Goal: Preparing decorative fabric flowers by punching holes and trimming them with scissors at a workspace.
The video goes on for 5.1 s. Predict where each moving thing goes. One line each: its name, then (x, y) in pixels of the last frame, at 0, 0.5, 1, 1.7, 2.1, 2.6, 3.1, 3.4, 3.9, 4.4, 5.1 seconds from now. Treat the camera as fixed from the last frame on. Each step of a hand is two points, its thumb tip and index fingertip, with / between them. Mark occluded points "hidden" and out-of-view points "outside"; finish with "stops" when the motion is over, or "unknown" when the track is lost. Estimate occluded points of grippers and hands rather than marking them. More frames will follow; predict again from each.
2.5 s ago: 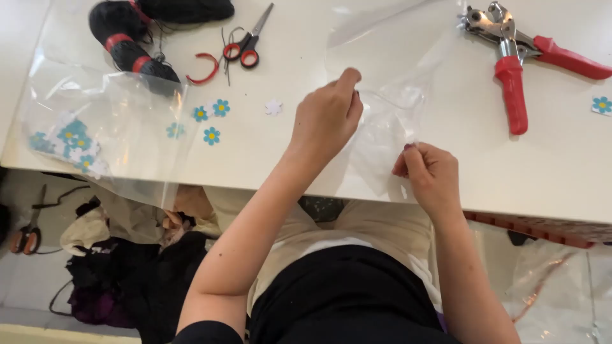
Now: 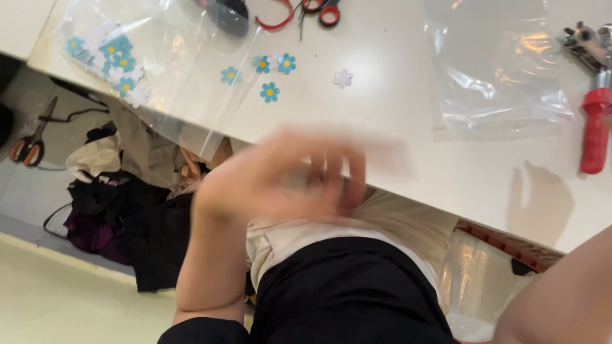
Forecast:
red-handled hole punch pliers: (600, 67) (609, 81) (609, 91) outside outside (568, 104) (537, 21) (469, 50) (456, 63) stops
blue fabric flower with white back: (342, 78) (345, 82) (337, 81) (345, 86) (374, 87) (424, 67) (408, 14) outside (415, 6) (421, 11) (419, 10)
left hand: (346, 207)/(351, 176) (349, 90)/(337, 76) (336, 90)/(331, 64) (327, 91)/(333, 81) (367, 86)/(370, 83) (411, 63)/(415, 51) (402, 13)/outside outside (412, 1)/outside (417, 9)/(418, 7) (413, 9)/(414, 5)

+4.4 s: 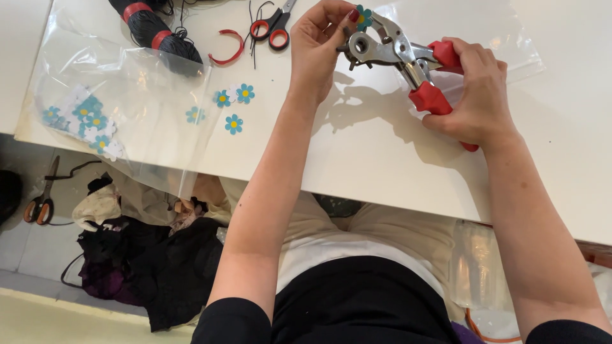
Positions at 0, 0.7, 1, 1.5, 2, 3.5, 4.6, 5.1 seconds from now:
red-handled hole punch pliers: (411, 59) (411, 58) (411, 58) (410, 56) (410, 57) (420, 51) (419, 52) (467, 30)
blue fabric flower with white back: (361, 17) (360, 16) (359, 16) (359, 15) (359, 15) (368, 19) (368, 22) (376, 10)
left hand: (356, 16)/(357, 15) (353, 17)/(353, 12) (353, 17)/(353, 12) (352, 17)/(352, 12) (353, 17)/(353, 12) (360, 20)/(360, 19) (354, 17)/(366, 15) (389, 55)/outside
right hand: (429, 117)/(442, 50) (429, 113)/(443, 57) (429, 110)/(441, 60) (430, 105)/(444, 64) (426, 101)/(444, 69) (447, 85)/(463, 56) (445, 77)/(467, 53) (470, 72)/(492, 59)

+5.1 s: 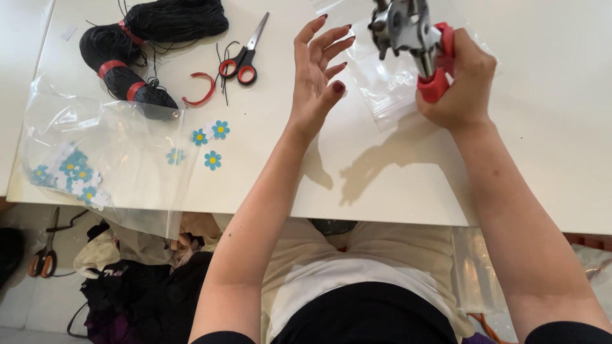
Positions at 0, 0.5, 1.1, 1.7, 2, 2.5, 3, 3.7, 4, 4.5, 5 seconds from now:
red-handled hole punch pliers: (421, 43) (394, 57) (388, 63) (421, 40) (473, 21) (461, 15) (444, 23) (374, 83) (372, 86) stops
blue fabric flower with white back: (331, 37) (338, 27) (324, 45) (311, 44) (334, 72) (332, 84) stops
blue fabric flower with white back: (220, 129) (220, 129) (220, 129) (220, 129) (220, 129) (220, 128) (221, 127) (300, 79) (303, 86) (309, 90) (310, 91)
left hand: (339, 81)/(325, 22) (288, 52)/(314, 24) (317, 47)/(322, 51) (306, 45)/(306, 35) (326, 71)/(332, 69) (208, 107)/(218, 96) (206, 129)/(209, 120) (293, 81)/(292, 76) (296, 89)/(298, 83) (302, 95)/(305, 87) (300, 96)/(307, 78)
right hand: (431, 81)/(448, 67) (416, 88)/(435, 59) (414, 87)/(426, 57) (438, 77)/(457, 33) (458, 58)/(480, 21) (451, 69)/(477, 30) (441, 72)/(469, 32) (411, 101)/(417, 57) (410, 100)/(413, 60) stops

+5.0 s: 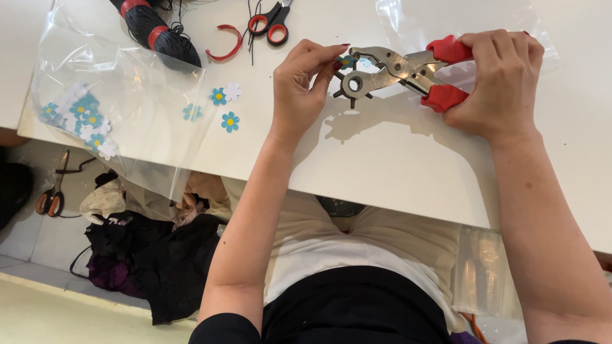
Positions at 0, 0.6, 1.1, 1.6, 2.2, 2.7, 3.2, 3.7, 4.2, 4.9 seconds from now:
blue fabric flower with white back: (346, 62) (346, 64) (346, 65) (346, 66) (346, 67) (341, 64) (346, 49) (343, 53) (341, 54) (352, 42)
blue fabric flower with white back: (232, 91) (232, 91) (232, 91) (232, 91) (232, 91) (232, 91) (232, 91) (232, 91) (233, 85) (313, 32)
left hand: (332, 67)/(345, 47) (332, 69)/(347, 51) (332, 68)/(348, 51) (329, 69)/(348, 53) (329, 69)/(348, 53) (318, 57)/(331, 31) (209, 77)/(213, 73) (232, 100)/(214, 89) (224, 85)/(226, 82) (306, 31)/(300, 17)
right hand: (445, 90)/(459, 48) (444, 91)/(457, 51) (444, 89)/(454, 57) (442, 90)/(455, 57) (443, 89)/(456, 63) (448, 87)/(458, 64) (452, 84)/(461, 57) (453, 84)/(459, 58) (450, 83)/(458, 58) (445, 85)/(466, 55)

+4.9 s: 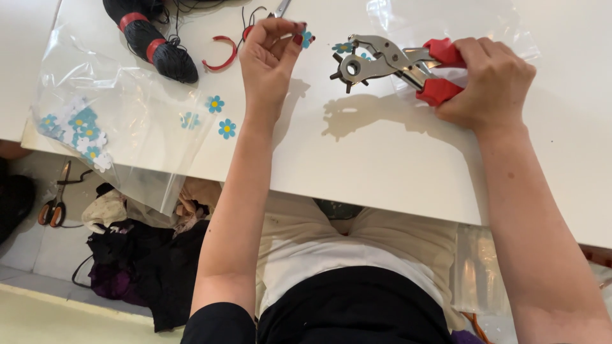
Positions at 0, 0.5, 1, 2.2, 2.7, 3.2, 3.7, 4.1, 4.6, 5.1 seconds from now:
blue fabric flower with white back: (342, 48) (348, 52) (385, 84) stops
blue fabric flower with white back: (306, 39) (313, 45) (320, 58) (346, 64) stops
left hand: (299, 39)/(293, 26) (314, 46)/(311, 41) (319, 51)/(315, 54) (338, 67)/(340, 61) (339, 68)/(342, 64) (336, 68)/(343, 64) (334, 70)/(342, 65) (332, 72)/(342, 66) (332, 71)/(342, 65) (339, 62)/(340, 48)
right hand: (435, 86)/(454, 57) (441, 89)/(469, 41) (443, 91)/(469, 42) (444, 93)/(461, 49) (442, 95)/(459, 52) (434, 96)/(456, 51) (442, 94)/(455, 57) (443, 93)/(455, 60) (437, 95)/(451, 60) (441, 92)/(452, 68)

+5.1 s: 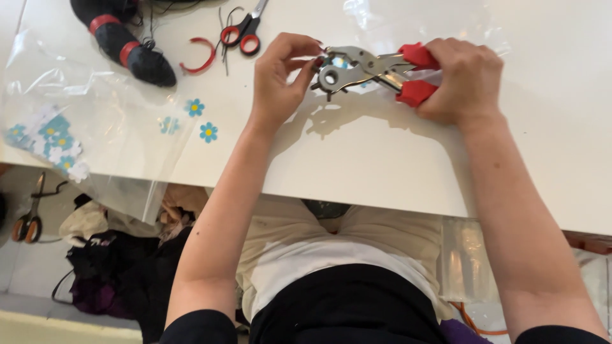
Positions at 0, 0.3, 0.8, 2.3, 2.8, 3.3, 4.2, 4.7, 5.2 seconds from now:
red-handled hole punch pliers: (381, 69) (380, 68) (382, 70) (383, 68) (395, 56) (414, 39) (409, 39) (407, 41) (403, 45)
blue fabric flower with white back: (322, 60) (320, 61) (322, 62) (319, 62) (311, 49) (329, 73) stops
blue fabric flower with white back: (194, 107) (194, 107) (194, 107) (194, 107) (194, 107) (194, 107) (192, 102) (239, 39) (302, 18)
left hand: (317, 60)/(317, 46) (261, 69)/(257, 34) (308, 61)/(329, 50) (313, 63)/(310, 49) (307, 53)/(301, 43) (261, 54)/(262, 38) (187, 112)/(182, 100) (247, 42)/(250, 28) (299, 20)/(291, 19)
right hand: (418, 87)/(427, 63) (419, 88)/(427, 62) (420, 87)/(426, 61) (424, 87)/(429, 62) (424, 75)/(444, 31) (444, 67)/(467, 23) (441, 64)/(464, 22) (438, 63)/(460, 23) (434, 73)/(459, 25)

